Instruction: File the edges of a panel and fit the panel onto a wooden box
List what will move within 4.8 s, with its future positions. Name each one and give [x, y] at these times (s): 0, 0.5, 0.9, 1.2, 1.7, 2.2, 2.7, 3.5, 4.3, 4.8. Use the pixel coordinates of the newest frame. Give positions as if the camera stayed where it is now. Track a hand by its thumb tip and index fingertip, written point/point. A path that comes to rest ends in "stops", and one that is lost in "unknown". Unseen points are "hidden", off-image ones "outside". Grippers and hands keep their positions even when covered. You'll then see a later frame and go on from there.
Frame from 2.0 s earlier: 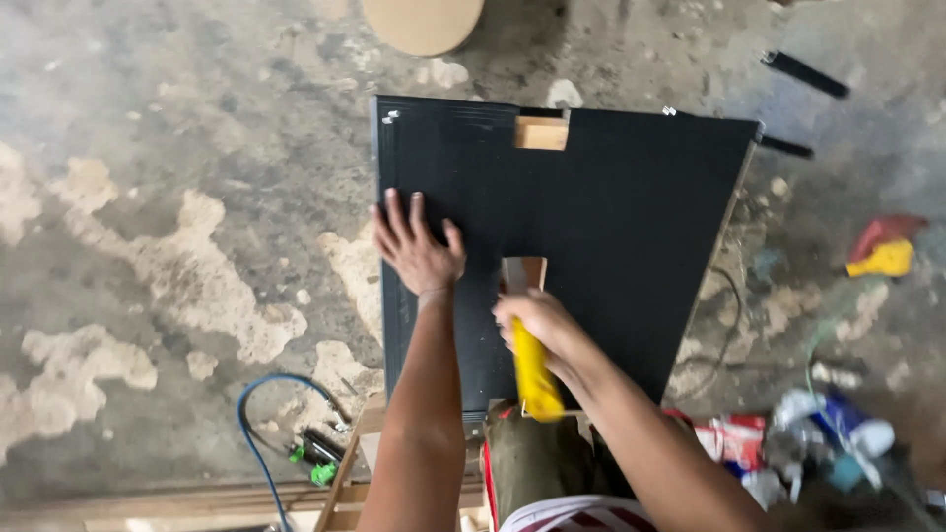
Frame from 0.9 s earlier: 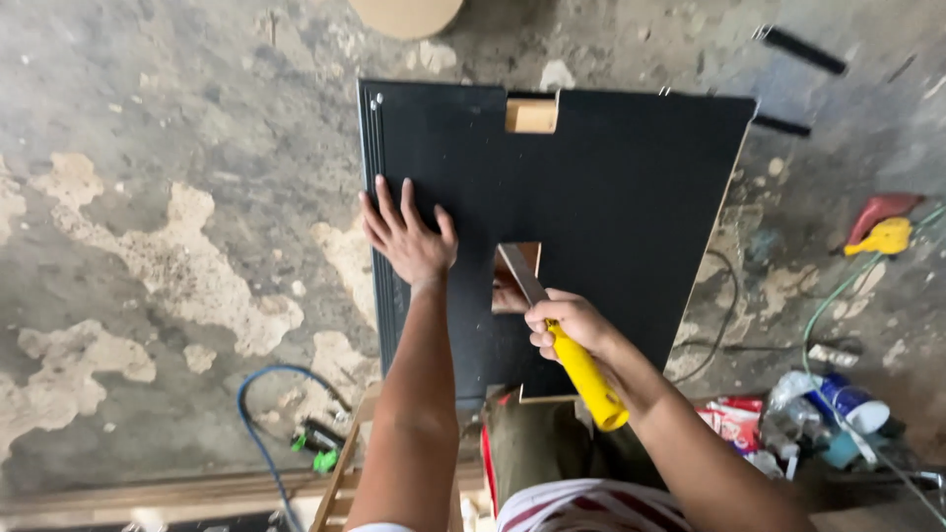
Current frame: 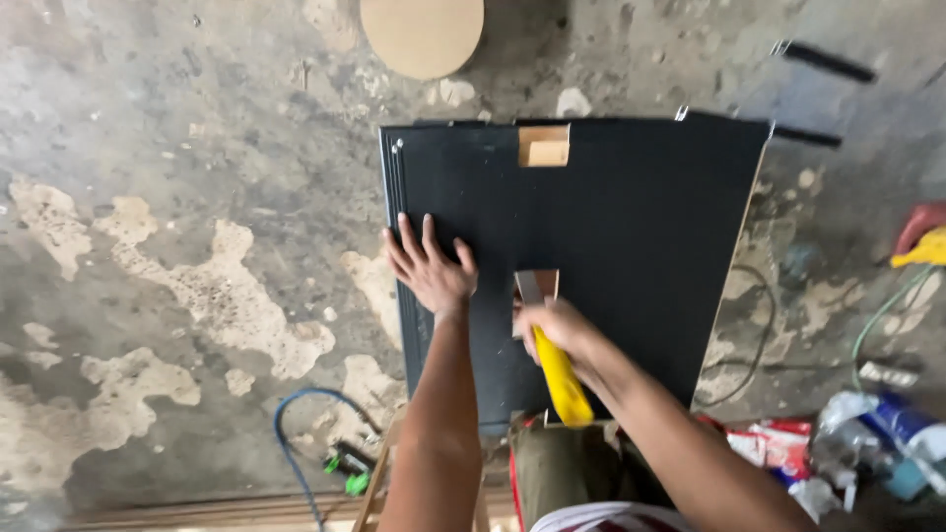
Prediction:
metal file with yellow handle: [547, 346] [580, 374] [528, 360] [556, 351] [554, 363] [540, 334] [544, 349] [542, 334] [552, 327] [612, 412]
right hand: [518, 323]/[534, 344] [549, 367]/[563, 329] [513, 349]/[509, 329] [525, 341]/[536, 305] [537, 336]/[540, 319] [524, 305]/[515, 301] [526, 314]/[520, 305] [514, 300]/[514, 279] [537, 284]/[545, 303] [611, 415]/[618, 439]

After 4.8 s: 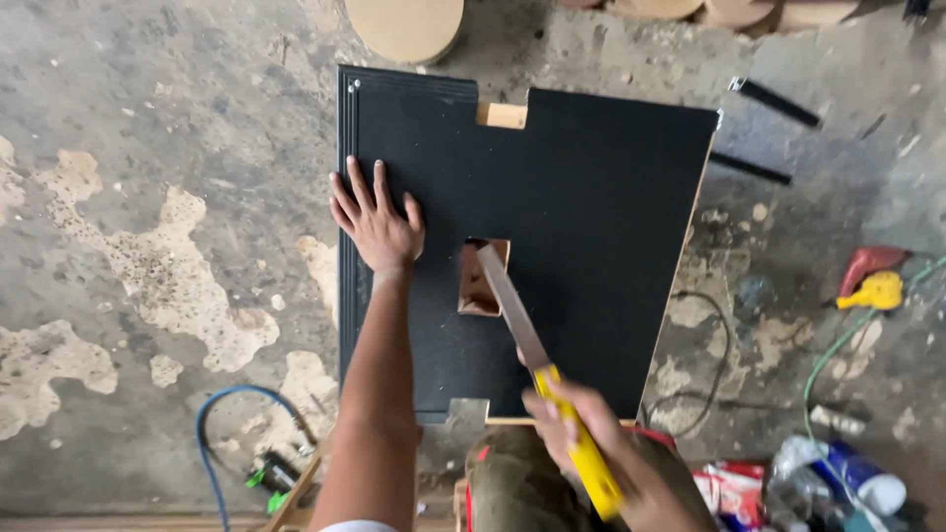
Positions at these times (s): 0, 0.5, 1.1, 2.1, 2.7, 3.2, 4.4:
wooden box with black panels: [511, 251] [523, 270] [600, 284] [726, 306] [810, 300] [904, 300] outside
metal file with yellow handle: [547, 378] [760, 435] [874, 462] [908, 425] [943, 394] outside outside
left hand: [409, 199]/[378, 165] [412, 297]/[371, 279] [494, 323]/[451, 346] [936, 425]/[892, 395] [653, 321]/[614, 319] [760, 343]/[747, 363] [888, 331]/[913, 290]
right hand: [546, 382]/[551, 409] [791, 476]/[793, 501] [868, 478]/[871, 487] [867, 445]/[931, 403] [916, 390]/outside [945, 373]/outside outside

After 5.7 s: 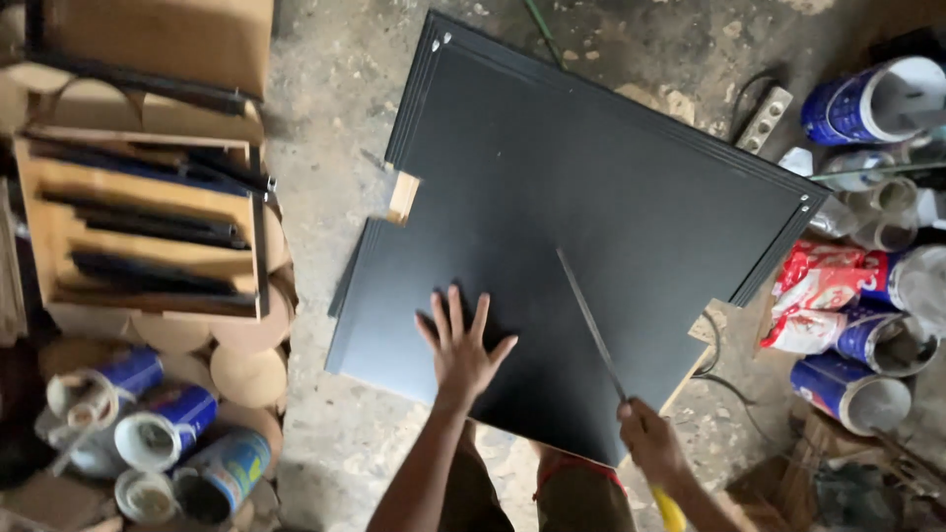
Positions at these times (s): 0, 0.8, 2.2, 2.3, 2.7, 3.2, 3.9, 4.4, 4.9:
wooden box with black panels: [559, 244] [549, 255] [549, 255] [549, 255] [549, 255] [549, 255] [549, 255] [542, 260] [535, 251]
metal file with yellow handle: [621, 396] [578, 395] [569, 416] [569, 419] [568, 414] [560, 425] [590, 448] [726, 385] [724, 331]
left hand: [514, 341]/[485, 298] [517, 309]/[500, 258] [515, 308]/[498, 257] [515, 307]/[499, 256] [514, 307]/[499, 257] [552, 301]/[568, 261] [555, 288]/[565, 262] [411, 223]/[376, 204] [415, 224]/[385, 210]
right hand: [626, 410]/[627, 430] [577, 413]/[573, 441] [574, 420]/[556, 448] [576, 424]/[552, 454] [571, 422]/[548, 452] [565, 429]/[539, 458] [585, 456]/[576, 488] [722, 398]/[719, 371] [690, 329]/[692, 331]

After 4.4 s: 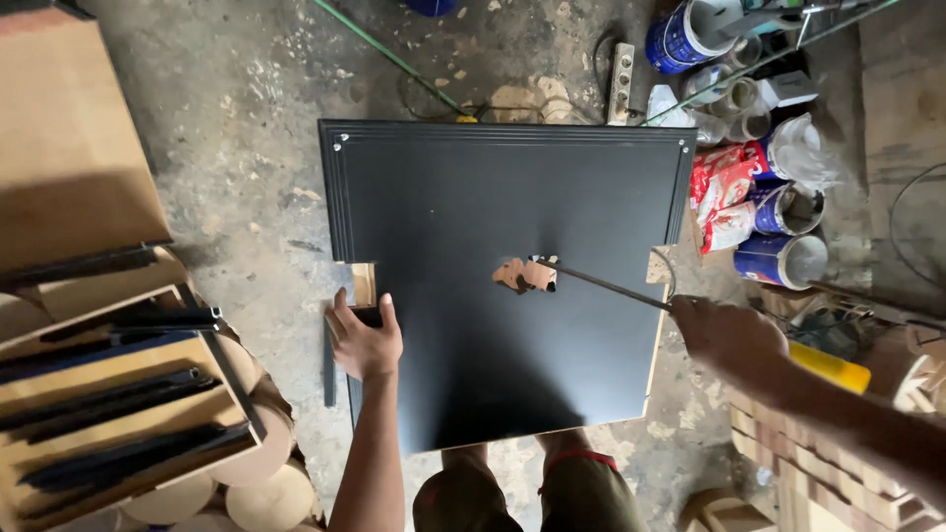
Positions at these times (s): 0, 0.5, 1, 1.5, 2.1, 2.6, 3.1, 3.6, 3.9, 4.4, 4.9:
wooden box with black panels: [508, 278] [500, 273] [502, 269] [508, 260] [503, 257] [502, 256] [501, 260] [501, 252] stops
metal file with yellow handle: [695, 316] [675, 277] [621, 286] [613, 318] [629, 318] [607, 328] [613, 339] [549, 347] [521, 349] [607, 343] [580, 299]
right hand: [695, 328]/[685, 307] [650, 286]/[652, 287] [621, 298]/[617, 293] [596, 311]/[605, 317] [601, 314]/[610, 321] [583, 324]/[587, 339] [590, 321]/[597, 340] [524, 316]/[528, 337] [505, 317]/[506, 336] [589, 317]/[582, 328] [566, 273]/[575, 279]

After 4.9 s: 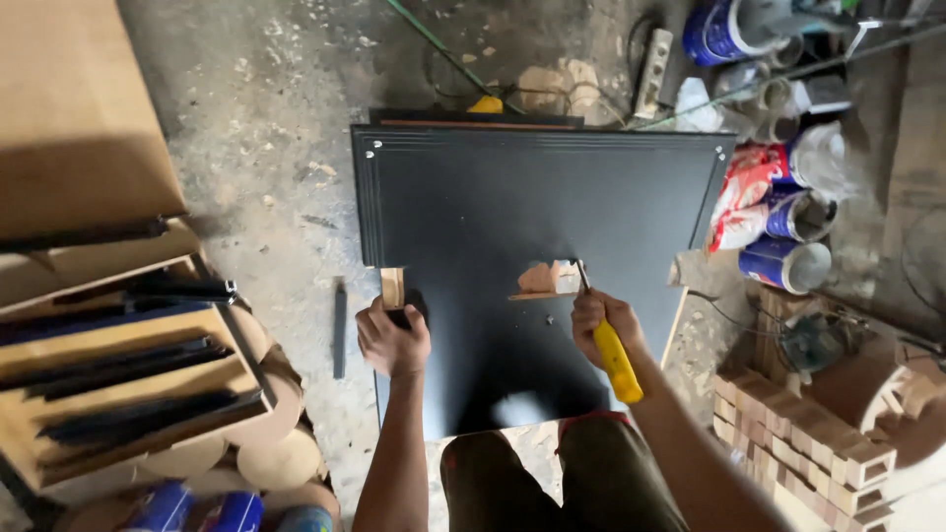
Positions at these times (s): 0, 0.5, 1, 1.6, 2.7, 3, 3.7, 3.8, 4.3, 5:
metal file with yellow handle: [603, 325] [608, 342] [665, 342] [656, 317] [620, 318] [674, 325] [618, 293] [598, 295] [644, 335] [554, 303]
right hand: [590, 299]/[599, 306] [588, 307]/[581, 316] [624, 322]/[628, 328] [621, 304]/[632, 317] [586, 312]/[595, 325] [649, 314]/[658, 333] [601, 297]/[613, 294] [584, 297]/[593, 287] [616, 303]/[620, 313] [535, 273]/[538, 287]

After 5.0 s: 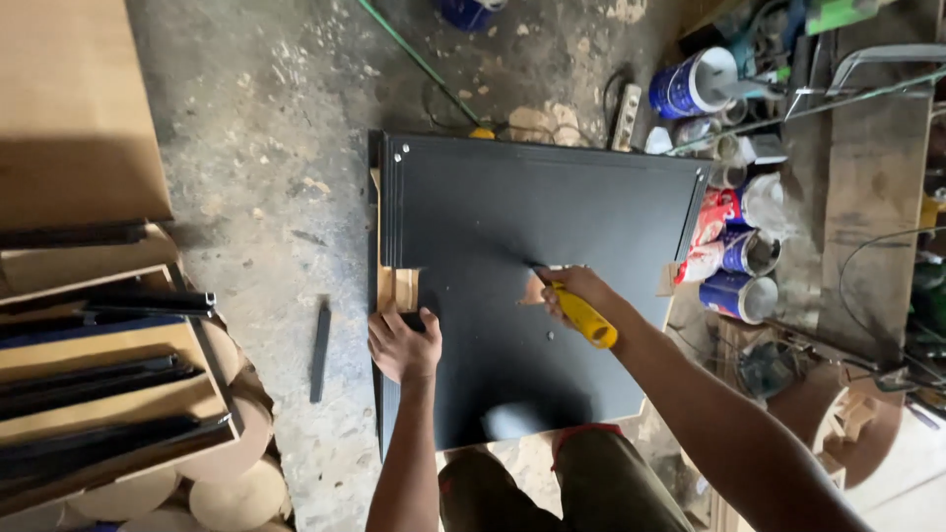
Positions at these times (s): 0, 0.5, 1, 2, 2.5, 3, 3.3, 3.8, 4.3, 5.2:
metal file with yellow handle: [568, 301] [571, 319] [561, 310] [567, 335] [557, 361] [552, 357] [567, 344] [579, 336] [607, 325] [596, 287]
right hand: [549, 274]/[553, 287] [548, 286]/[545, 298] [540, 289]/[540, 298] [538, 301]/[539, 314] [537, 327]/[538, 340] [532, 325]/[534, 340] [541, 321]/[542, 333] [547, 325]/[553, 340] [583, 321]/[594, 330] [572, 285]/[585, 303]

